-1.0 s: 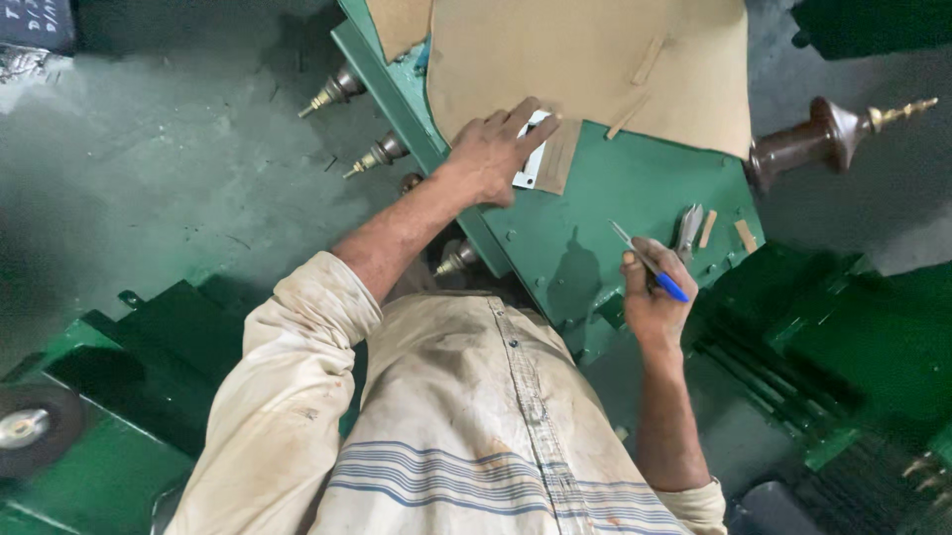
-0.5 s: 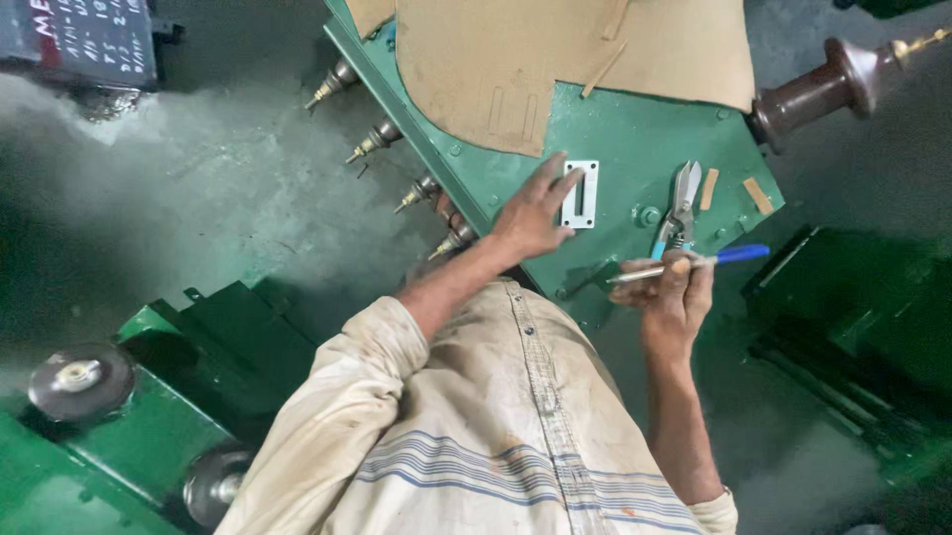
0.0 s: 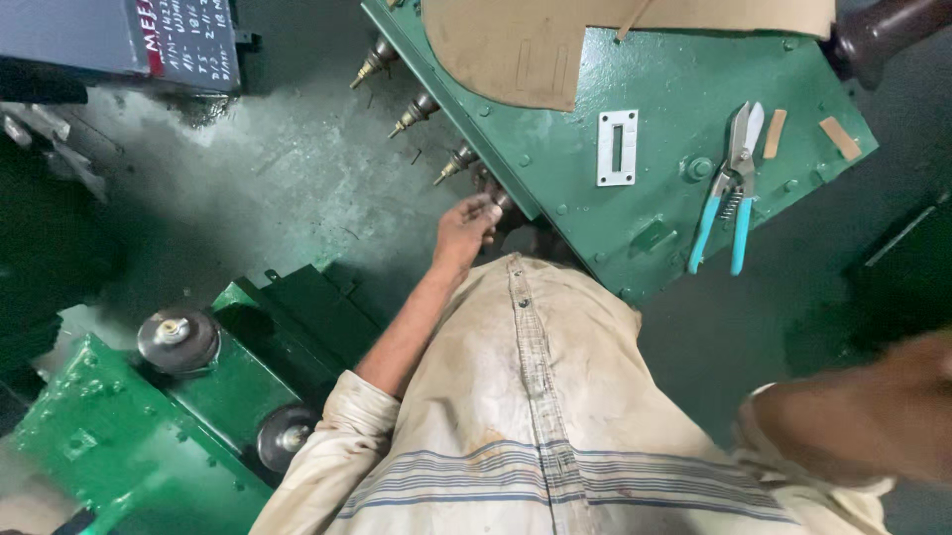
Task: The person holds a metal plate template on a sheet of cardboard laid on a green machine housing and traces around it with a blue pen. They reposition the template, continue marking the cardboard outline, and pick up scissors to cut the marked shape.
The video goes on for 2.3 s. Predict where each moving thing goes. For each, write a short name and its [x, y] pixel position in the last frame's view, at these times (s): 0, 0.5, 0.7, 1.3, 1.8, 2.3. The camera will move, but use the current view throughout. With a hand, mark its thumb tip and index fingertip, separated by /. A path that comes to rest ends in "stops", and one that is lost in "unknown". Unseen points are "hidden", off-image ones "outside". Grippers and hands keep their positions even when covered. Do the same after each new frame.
pen with blue cap: [740, 277] [724, 446] [625, 342] [447, 264] [598, 264] [674, 496]
left hand: [500, 206]/[494, 193] [509, 215]/[521, 193] [445, 330]/[479, 289] [405, 282]/[403, 257] [408, 343]/[425, 269] [499, 408]/[509, 407]
right hand: [888, 339]/[934, 284] [640, 429]/[693, 369] [518, 342]/[562, 300] [461, 283]/[500, 228] [667, 266]/[703, 239] [742, 496]/[701, 479]

